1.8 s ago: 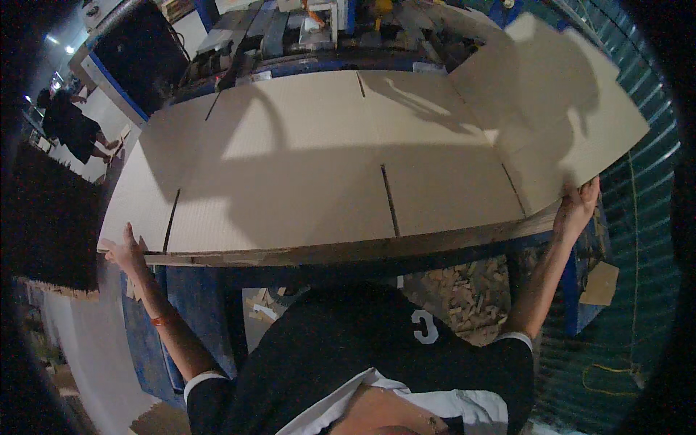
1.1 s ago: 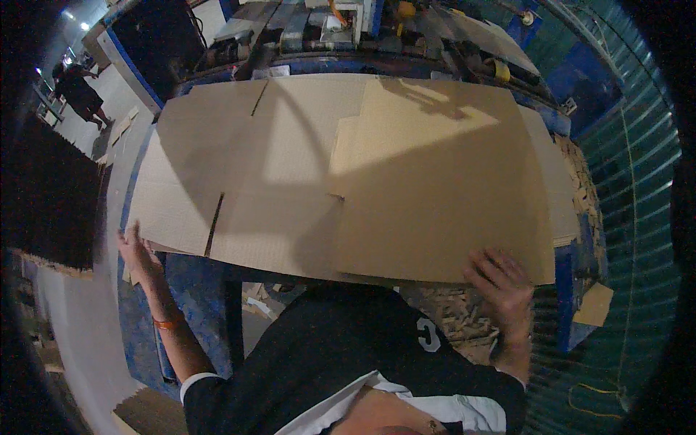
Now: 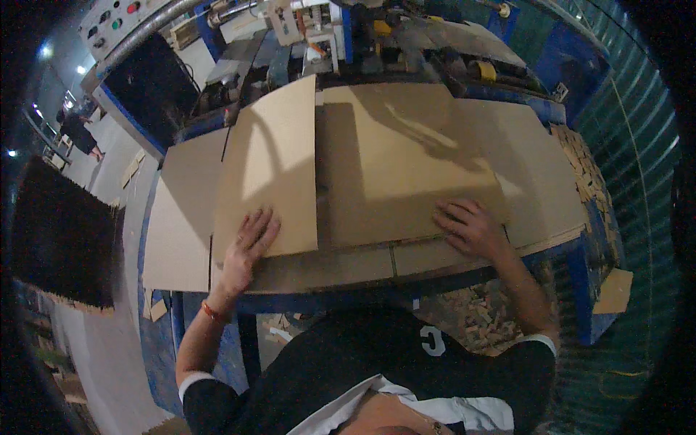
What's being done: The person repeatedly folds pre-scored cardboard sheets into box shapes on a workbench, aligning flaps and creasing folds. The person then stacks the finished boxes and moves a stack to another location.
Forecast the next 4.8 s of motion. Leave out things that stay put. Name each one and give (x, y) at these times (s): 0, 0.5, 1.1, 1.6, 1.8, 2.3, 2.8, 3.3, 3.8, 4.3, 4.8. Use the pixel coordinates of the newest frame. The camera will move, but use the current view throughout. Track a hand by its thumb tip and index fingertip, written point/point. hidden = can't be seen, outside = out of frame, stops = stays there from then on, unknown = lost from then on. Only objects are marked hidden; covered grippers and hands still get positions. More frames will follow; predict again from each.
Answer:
slotted cardboard sheet: (353, 169) (378, 171) (337, 178) (344, 175) (344, 174) (347, 172) (347, 139) (364, 115) (364, 115) hidden hidden
slotted cardboard sheet: (353, 266) (353, 266) (353, 266) (353, 266) (353, 266) (353, 266) (353, 266) (353, 266) (353, 266) (352, 196) (357, 197)
left hand: (264, 248)/(275, 222) (301, 286)/(313, 270) (230, 179)/(223, 178) (233, 170)/(226, 178) (231, 171)/(223, 182) (284, 272)/(273, 218) (287, 205)/(274, 164) (192, 214)/(169, 203) (171, 250)/(158, 250) (125, 258)/(113, 247) (157, 268)/(152, 257)
right hand: (450, 236)/(440, 219) (442, 238)/(441, 220) (316, 155)/(317, 170) (313, 177)/(322, 181) (332, 184)/(349, 181) (475, 249)/(485, 210) (469, 197)/(471, 171) (501, 183)/(520, 164) (442, 146)/(455, 135) (537, 213)/(556, 220) (563, 243)/(580, 230)

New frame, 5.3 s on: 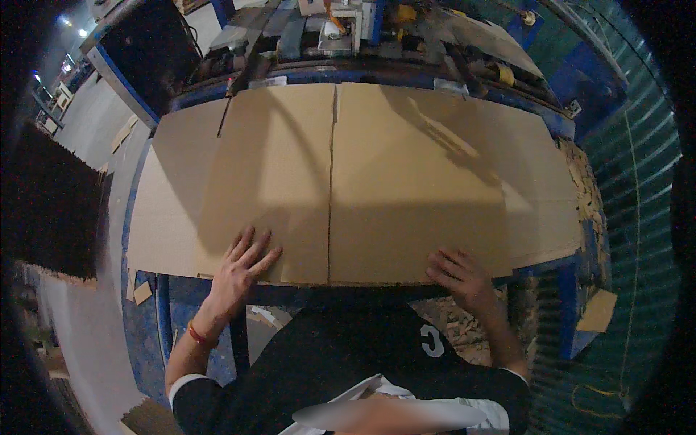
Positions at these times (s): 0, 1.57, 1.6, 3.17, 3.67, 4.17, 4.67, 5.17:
slotted cardboard sheet: (353, 185) (360, 150) (361, 147) hidden hidden hidden hidden hidden
slotted cardboard sheet: (169, 201) (169, 201) (169, 201) (373, 195) (362, 184) (355, 98) (361, 40) hidden
slotted cardboard sheet: hidden hidden hidden hidden (176, 193) (176, 193) (344, 178) (349, 185)
left hand: (263, 270)/(275, 247) (270, 225)/(260, 176) (268, 217)/(258, 170) (139, 246)/(141, 234) (258, 259)/(273, 233) (273, 134)/(275, 104) (158, 235)/(134, 251) (130, 205)/(112, 208)
right hand: (440, 284)/(432, 270) (453, 241)/(455, 198) (452, 236)/(453, 193) (562, 260)/(577, 250) (444, 279)/(441, 257) (424, 160)/(431, 127) (531, 237)/(551, 242) (558, 225)/(574, 230)

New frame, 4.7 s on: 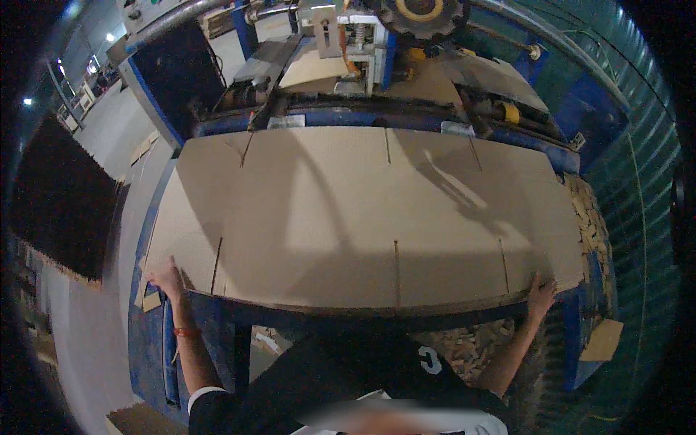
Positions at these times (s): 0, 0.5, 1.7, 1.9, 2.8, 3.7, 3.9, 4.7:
slotted cardboard sheet: (353, 215) (357, 223) (366, 213) (369, 180) hidden hidden hidden hidden
slotted cardboard sheet: hidden hidden (192, 214) (192, 214) (192, 214) (372, 229) (368, 233) (369, 180)
left hand: (172, 251)/(147, 262) (150, 218)/(131, 218) (260, 276)/(276, 256) (259, 226)/(271, 202) (149, 247)/(151, 254) (157, 264)/(153, 250) (272, 306)/(286, 283) (269, 228)/(285, 204)
right hand: (534, 272)/(555, 277) (560, 259)/(576, 263) (453, 301)/(453, 274) (448, 262)/(453, 223) (529, 272)/(554, 277) (565, 288)/(580, 277) (443, 331)/(435, 320) (420, 267)/(419, 241)

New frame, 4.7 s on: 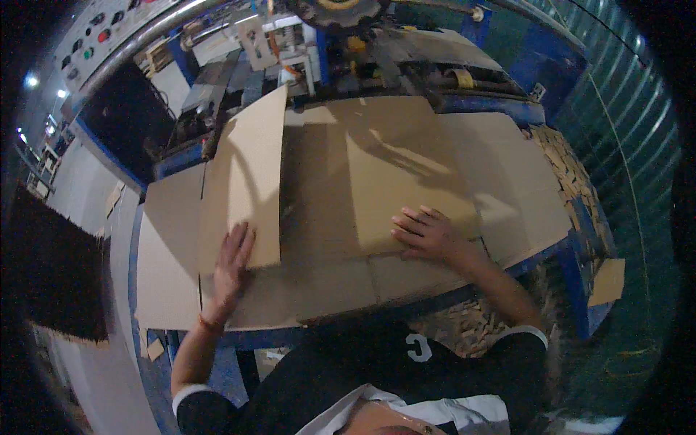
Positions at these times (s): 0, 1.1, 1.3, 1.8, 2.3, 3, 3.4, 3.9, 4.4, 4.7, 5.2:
slotted cardboard sheet: (343, 281) (346, 218) (329, 223) (315, 239) (330, 207) (301, 93) hidden hidden hidden hidden hidden
slotted cardboard sheet: hidden hidden hidden (304, 224) (304, 224) (304, 224) (304, 224) (322, 227) (331, 239) (335, 227) (311, 147)
left hand: (243, 252)/(252, 225) (158, 303)/(141, 311) (126, 298)/(120, 302) (194, 320)/(180, 306) (250, 291)/(258, 264) (205, 224)/(169, 210) (160, 292)/(141, 308) (107, 289)/(92, 277) (235, 323)/(224, 295) (272, 315)/(283, 287) (266, 206)/(267, 179)
right hand: (402, 254)/(393, 229) (524, 224)/(538, 223) (546, 223)/(555, 219) (490, 284)/(494, 269) (436, 269)/(427, 238) (480, 202)/(494, 180) (523, 214)/(536, 213) (554, 213)/(562, 212) (459, 303)/(458, 288) (446, 294)/(434, 275) (410, 202)/(405, 164)

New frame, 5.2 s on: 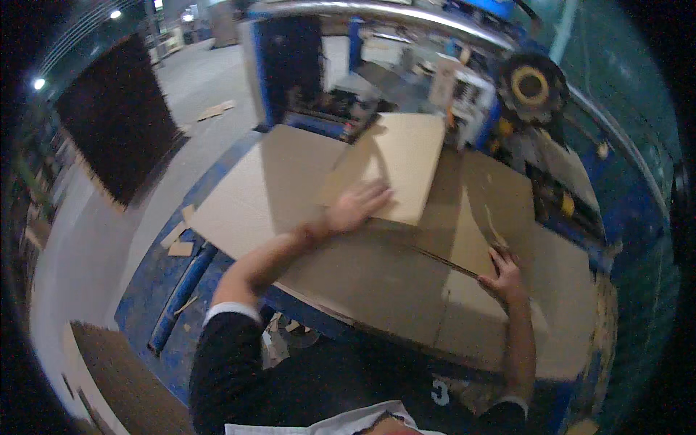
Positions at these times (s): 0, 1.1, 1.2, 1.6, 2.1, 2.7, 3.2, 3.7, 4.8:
slotted cardboard sheet: (391, 277) (382, 238) (386, 241) (402, 262) (423, 265) (449, 189) (468, 145) hidden hidden
slotted cardboard sheet: hidden (351, 310) (351, 310) (351, 310) (351, 310) (351, 310) (433, 262) (458, 266) (431, 266)
left hand: (374, 212)/(390, 192) (204, 167)/(174, 159) (203, 167)/(189, 159) (259, 254)/(261, 231) (324, 294)/(350, 278) (378, 189)/(394, 175) (223, 213)/(212, 209) (183, 164)/(177, 148) (317, 299)/(341, 284)
right hand: (479, 281)/(494, 249) (568, 352)/(575, 354) (578, 351)/(580, 350) (518, 384)/(527, 375) (470, 372)/(470, 353) (512, 266)/(518, 251) (536, 359)/(553, 365) (545, 357)/(556, 364) (465, 379)/(462, 369)

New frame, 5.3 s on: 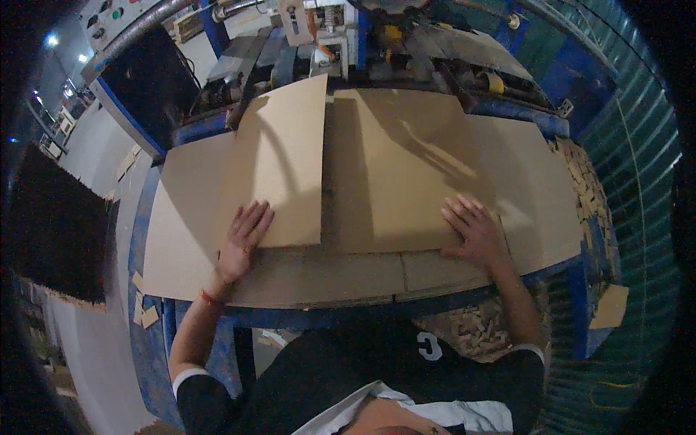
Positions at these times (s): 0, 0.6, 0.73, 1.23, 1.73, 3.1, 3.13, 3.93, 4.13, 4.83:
slotted cardboard sheet: (353, 174) (357, 128) (353, 132) (353, 81) hidden hidden hidden hidden hidden hidden
slotted cardboard sheet: (353, 274) (353, 274) (353, 274) (353, 274) (353, 274) (357, 201) (357, 194) (365, 81) hidden hidden
slotted cardboard sheet: hidden hidden hidden hidden hidden (179, 225) (179, 225) (179, 225) (179, 225) (375, 219)
left hand: (257, 238)/(269, 212) (255, 185)/(266, 158) (264, 185)/(269, 160) (259, 184)/(240, 155) (164, 267)/(149, 263) (275, 279)/(290, 253) (273, 269)/(287, 243) (160, 232)/(138, 233) (160, 269)/(143, 272) (149, 282)/(143, 270)
right hand: (441, 252)/(444, 214) (427, 188)/(431, 156) (431, 192)/(436, 162) (445, 173)/(445, 155) (530, 243)/(548, 246) (460, 281)/(452, 257) (459, 273)/(453, 246) (528, 223)/(552, 221) (529, 243)/(553, 247) (588, 252)/(600, 237)

